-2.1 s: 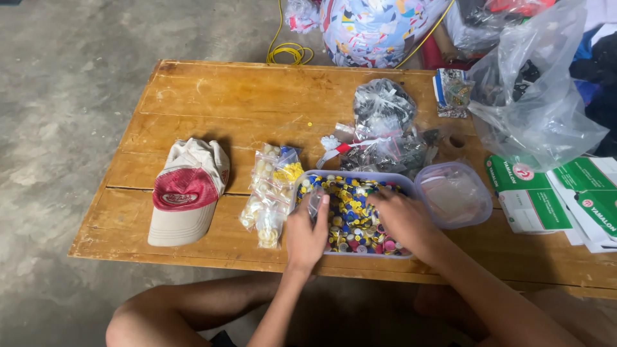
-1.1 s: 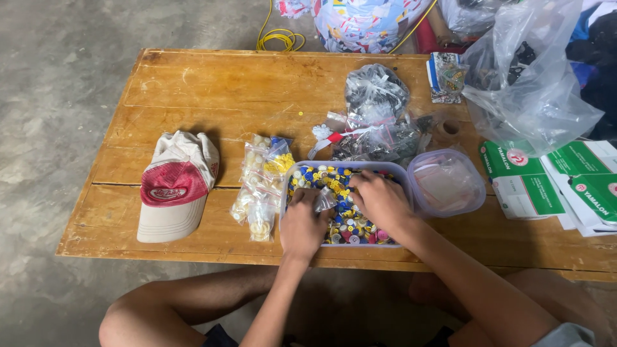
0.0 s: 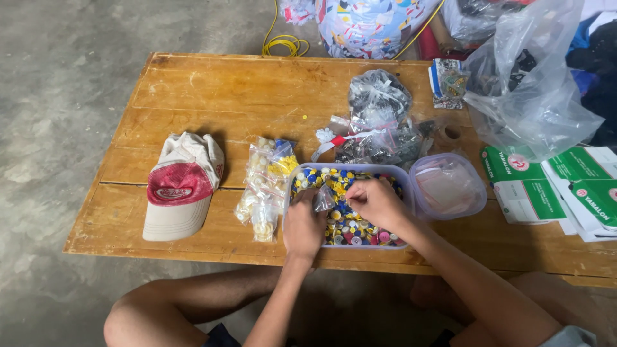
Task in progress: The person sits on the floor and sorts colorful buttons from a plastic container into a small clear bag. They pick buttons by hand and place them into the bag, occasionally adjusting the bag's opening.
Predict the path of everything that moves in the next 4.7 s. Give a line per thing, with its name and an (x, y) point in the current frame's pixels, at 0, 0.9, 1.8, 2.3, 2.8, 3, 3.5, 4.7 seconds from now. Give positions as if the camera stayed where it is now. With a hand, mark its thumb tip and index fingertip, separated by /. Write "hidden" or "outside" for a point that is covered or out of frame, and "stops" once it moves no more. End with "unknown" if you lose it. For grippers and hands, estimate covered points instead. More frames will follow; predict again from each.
small clear zip bag: (324, 200) (332, 207) (315, 199) (328, 206) (326, 204) (322, 202) (318, 198) (308, 198)
left hand: (317, 209)/(318, 192) (330, 219)/(335, 207) (320, 202)/(321, 186) (327, 218)/(329, 199) (327, 214)/(329, 200) (324, 208)/(327, 195) (322, 206)/(321, 189) (331, 186)/(331, 180)
right hand: (350, 203)/(345, 198) (347, 208)/(344, 210) (345, 202)/(339, 196) (343, 210)/(340, 210) (341, 214)/(341, 214) (342, 210)/(338, 210) (336, 206)/(333, 204) (344, 194)/(338, 180)

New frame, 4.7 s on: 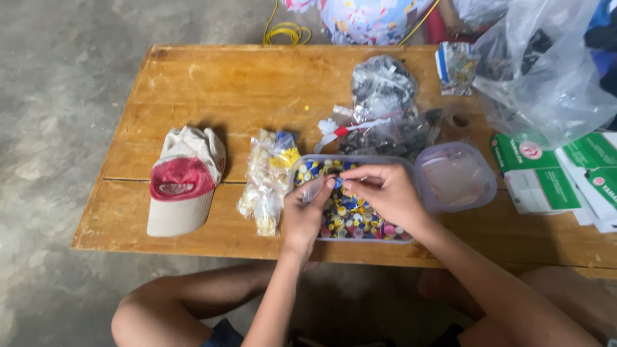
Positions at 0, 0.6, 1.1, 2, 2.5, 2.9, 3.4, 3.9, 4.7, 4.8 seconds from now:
small clear zip bag: (310, 192) (318, 198) (314, 198) (326, 195) (330, 203) (314, 186) (327, 193) (332, 197) (316, 206) (315, 206)
blue button: (337, 182) (344, 188) (339, 188) (340, 173) (337, 201) hidden hidden hidden hidden hidden
left hand: (334, 179)/(334, 172) (342, 186)/(342, 181) (337, 187)/(338, 186) (352, 195)/(349, 194) (359, 209)/(347, 204) (330, 179)/(323, 184) (324, 206)/(323, 183) (337, 203)/(338, 194) stops
right hand: (347, 187)/(341, 172) (370, 181)/(361, 168) (346, 193)/(341, 182) (346, 177)/(341, 167) (346, 200)/(340, 197) (355, 184)/(351, 184) (358, 197)/(357, 193) (360, 200)/(363, 203) (349, 199)/(343, 190) (348, 198)/(342, 187)

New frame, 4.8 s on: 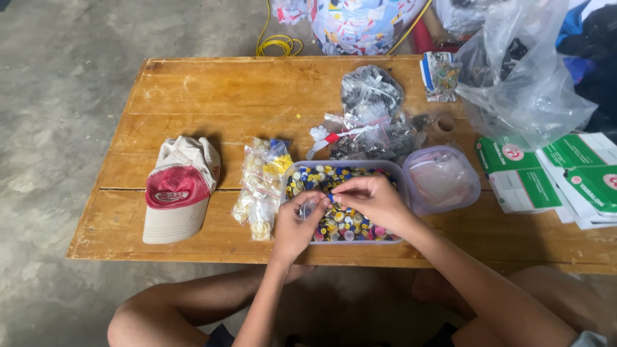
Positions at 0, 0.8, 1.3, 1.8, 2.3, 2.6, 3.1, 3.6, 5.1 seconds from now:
small clear zip bag: (307, 208) (306, 205) (309, 206) (309, 210) (310, 209) (316, 208) (325, 206) (325, 199) (324, 199)
blue button: (331, 198) (327, 193) (326, 188) (312, 207) hidden hidden hidden hidden hidden
left hand: (327, 201)/(328, 196) (323, 197)/(325, 194) (333, 202)/(330, 196) (337, 205)/(334, 208) (336, 206)/(337, 204) (339, 209)/(337, 195) (341, 217)/(336, 191) (337, 197)/(327, 202) (334, 194)/(325, 188)
right hand: (338, 201)/(333, 190) (333, 193)/(327, 185) (331, 191)/(325, 183) (324, 205)/(312, 201) (322, 214)/(322, 212) (325, 213)/(326, 211) (331, 201)/(335, 203) (349, 184)/(350, 181) (353, 196)/(357, 196)

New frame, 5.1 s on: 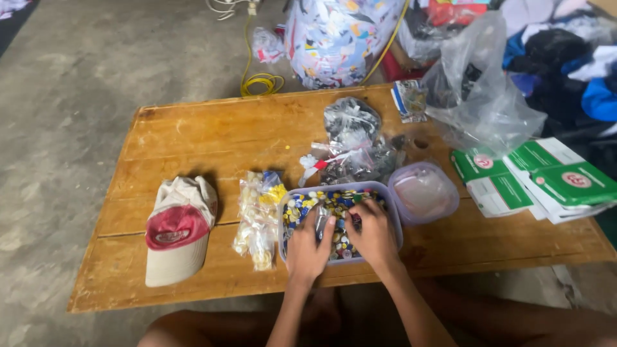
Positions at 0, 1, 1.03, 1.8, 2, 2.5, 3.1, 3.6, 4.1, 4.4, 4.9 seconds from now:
small clear zip bag: (322, 222) (329, 235) (330, 235) (322, 243) (318, 240) (318, 243) (319, 243) (323, 246) (326, 244) (327, 241) (332, 249)
plastic container of colorful buttons: (340, 225) (341, 229) (342, 230) (350, 249) stops
left hand: (331, 215)/(321, 211) (337, 234)/(327, 238) (338, 237)/(328, 240) (334, 237)/(326, 250) (329, 228)/(323, 252) (332, 235)/(326, 240) (329, 233)/(325, 239) (336, 240)/(327, 234) (345, 243)/(330, 229) (344, 241)/(331, 233) (338, 257)/(331, 240)
right hand: (348, 216)/(352, 215) (339, 235)/(342, 234) (340, 237)/(342, 235) (339, 224)/(338, 220) (346, 218)/(345, 216) (342, 221)/(341, 218) (344, 222)/(344, 216) (350, 222)/(344, 220) (347, 222)/(343, 216) (348, 221)/(346, 218) (341, 243)/(338, 238)

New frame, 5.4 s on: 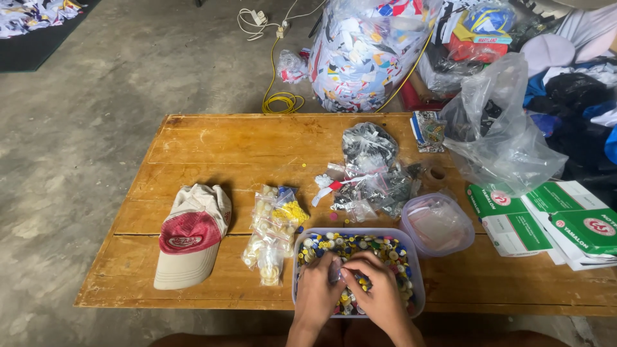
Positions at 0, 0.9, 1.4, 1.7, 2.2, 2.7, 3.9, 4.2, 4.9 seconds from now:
small clear zip bag: (335, 272) (324, 253) (327, 254) (324, 251) (318, 253) (325, 257) stops
left hand: (344, 273)/(338, 267) (328, 253)/(336, 252) (328, 252)/(335, 267) (317, 252)/(331, 261) (311, 252)/(333, 262) (329, 253)/(328, 244) stops
right hand: (345, 271)/(344, 270) (355, 264)/(360, 256) (350, 266)/(347, 258) (360, 259)/(354, 245) (360, 267)/(354, 255) (367, 262)/(360, 246) (367, 243)/(362, 239) (362, 251)/(358, 247) (368, 249)/(364, 243)

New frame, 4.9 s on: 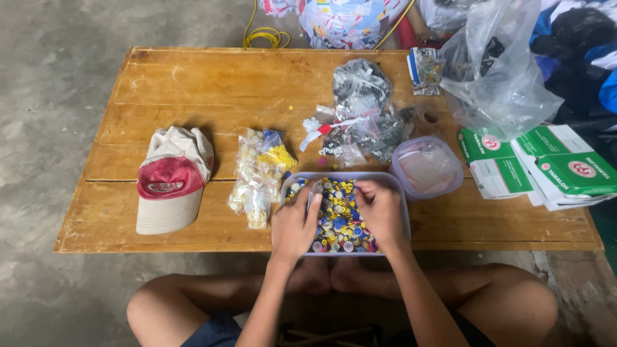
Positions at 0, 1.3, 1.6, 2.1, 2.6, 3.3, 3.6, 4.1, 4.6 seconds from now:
small clear zip bag: (314, 195) (325, 201) (327, 204) (327, 207) (328, 206) (329, 206) (311, 199) (300, 213) (312, 198)
blue button: hidden (348, 194) (337, 198) (334, 198) (342, 196) hidden hidden hidden hidden
left hand: (315, 195)/(317, 184) (336, 206)/(329, 184) (339, 211)/(332, 185) (339, 214)/(333, 186) (339, 214)/(333, 186) (339, 214)/(333, 186) (306, 194)/(308, 173) (316, 208)/(298, 193) (321, 194)/(302, 173)
right hand: (356, 191)/(352, 186) (350, 192)/(349, 186) (343, 199)/(339, 191) (343, 198)/(335, 189) (347, 198)/(345, 186) (343, 199)/(333, 186) (367, 198)/(357, 189) (352, 203)/(351, 201) (367, 193)/(361, 185)

